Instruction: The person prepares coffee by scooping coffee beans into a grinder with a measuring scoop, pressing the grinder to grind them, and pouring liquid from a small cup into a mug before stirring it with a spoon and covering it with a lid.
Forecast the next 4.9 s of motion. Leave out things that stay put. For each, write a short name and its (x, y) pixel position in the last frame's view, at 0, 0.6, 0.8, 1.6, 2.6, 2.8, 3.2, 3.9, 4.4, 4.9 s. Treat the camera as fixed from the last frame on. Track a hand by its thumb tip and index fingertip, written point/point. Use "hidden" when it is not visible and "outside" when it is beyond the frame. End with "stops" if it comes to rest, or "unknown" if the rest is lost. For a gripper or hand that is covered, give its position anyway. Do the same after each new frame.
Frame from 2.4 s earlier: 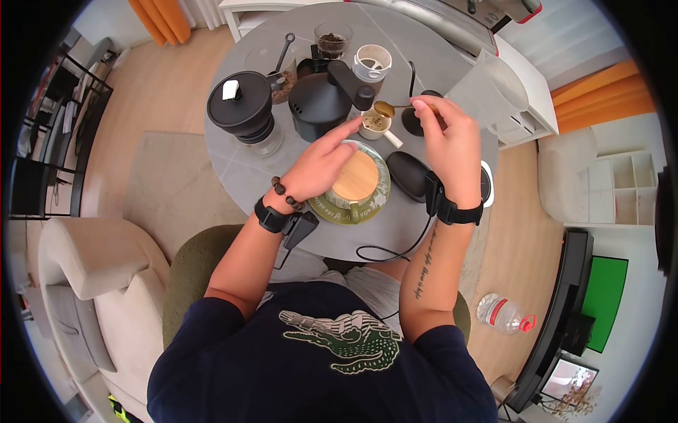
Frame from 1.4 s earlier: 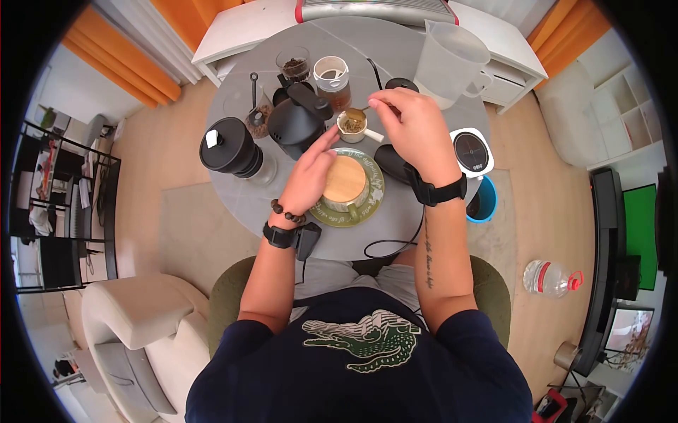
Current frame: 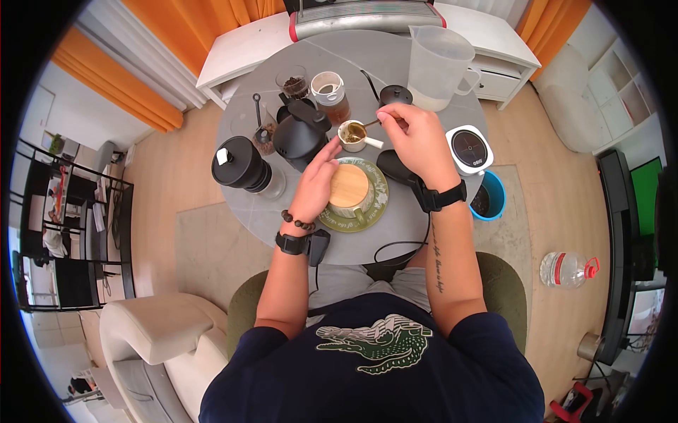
translucent plastic pitcher: (439, 69) (439, 69) (439, 69) (439, 69) (437, 69) (437, 69) (455, 59) (444, 129) (406, 150) (393, 156)
right hand: (383, 116)/(382, 115) (381, 113)/(380, 113) (375, 112)/(376, 111) (395, 118)/(400, 121) (465, 60)/(458, 79) (468, 56)/(463, 76) (506, 55)/(506, 67) (519, 109)/(508, 124) (451, 119)/(468, 147) (422, 117)/(443, 143)

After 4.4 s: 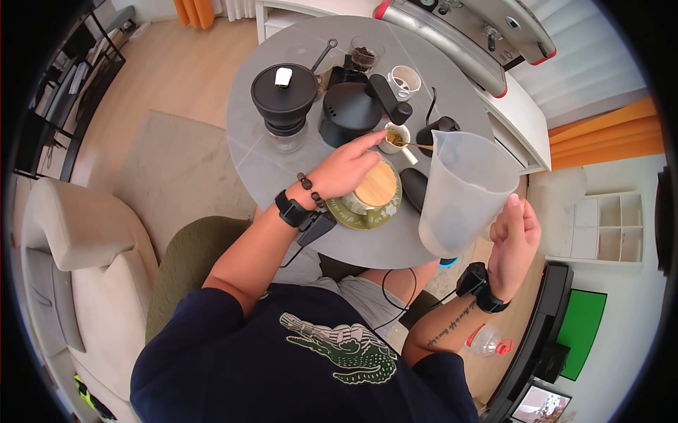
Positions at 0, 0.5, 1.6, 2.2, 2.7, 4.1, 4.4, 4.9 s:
translucent plastic pitcher: (466, 194) (452, 191) (447, 178) (447, 176) (449, 175) (555, 153) (529, 128) (508, 125)
right hand: (514, 194)/(511, 221) (495, 177)/(497, 207) (486, 150)/(500, 186) (488, 149)/(501, 184) (490, 148)/(504, 184) (588, 181)/(579, 195) (555, 148)/(549, 154) (530, 139)/(523, 137)

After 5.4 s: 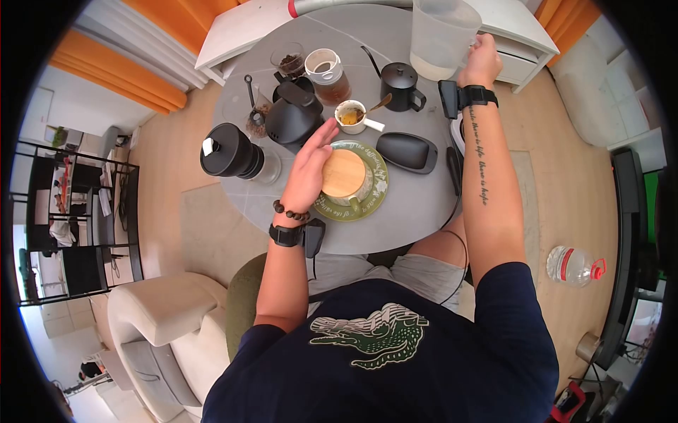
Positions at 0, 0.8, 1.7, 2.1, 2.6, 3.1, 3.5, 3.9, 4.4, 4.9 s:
round wooden lid: (342, 172) (342, 172) (343, 172) (305, 147) (279, 210) (286, 201) (289, 197) (290, 198) stops
left hand: (327, 149)/(334, 121) (325, 146)/(328, 125) (338, 202)/(361, 146) (316, 172)/(297, 114) (251, 198)/(284, 196) (264, 189)/(284, 192) (278, 189)/(276, 188) (304, 203)/(270, 187) (309, 213)/(274, 188) (313, 212)/(279, 192)
right hand: (481, 34)/(474, 40) (465, 34)/(460, 43) (468, 95)/(476, 89) (451, 100)/(459, 89) (387, 106)/(397, 92) (366, 105)/(369, 103) (364, 102)/(365, 103) (366, 99)/(366, 100) (374, 97)/(373, 99) (365, 100)/(366, 101)

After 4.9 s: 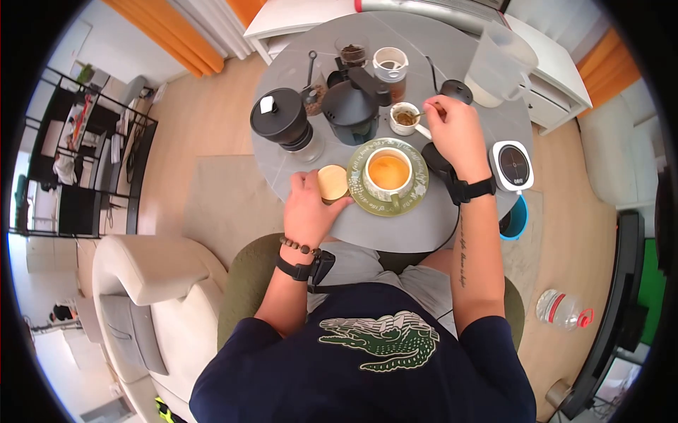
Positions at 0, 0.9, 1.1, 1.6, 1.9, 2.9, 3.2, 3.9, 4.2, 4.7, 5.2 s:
gold metal spoon: (421, 114) (425, 111) (427, 118) (424, 107) (425, 105) (426, 113) (427, 114) (398, 165) (399, 169) stops
left hand: (348, 200)/(318, 173) (320, 162)/(318, 161) (319, 160)/(320, 158) stops
right hand: (429, 106)/(428, 107) (425, 101)/(427, 102) (428, 108)/(431, 109) (430, 100)/(430, 97) (435, 102)/(434, 100) (446, 113)/(442, 110) (449, 114)/(446, 110) (417, 157)/(417, 155) (416, 165)/(419, 152) (440, 127)/(443, 123) (420, 132)/(426, 133)

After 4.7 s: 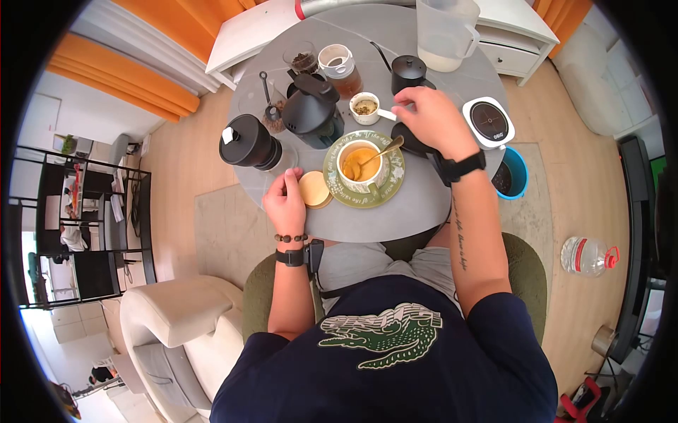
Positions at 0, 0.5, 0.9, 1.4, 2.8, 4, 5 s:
small white cup with straight handle: (364, 108) (365, 108) (365, 104) (372, 94) (360, 128) hidden (358, 125)
right hand: (397, 106)/(400, 100) (382, 116)/(390, 116) (384, 110)/(389, 111) (397, 101)/(404, 103) (386, 136)/(387, 128) unknown

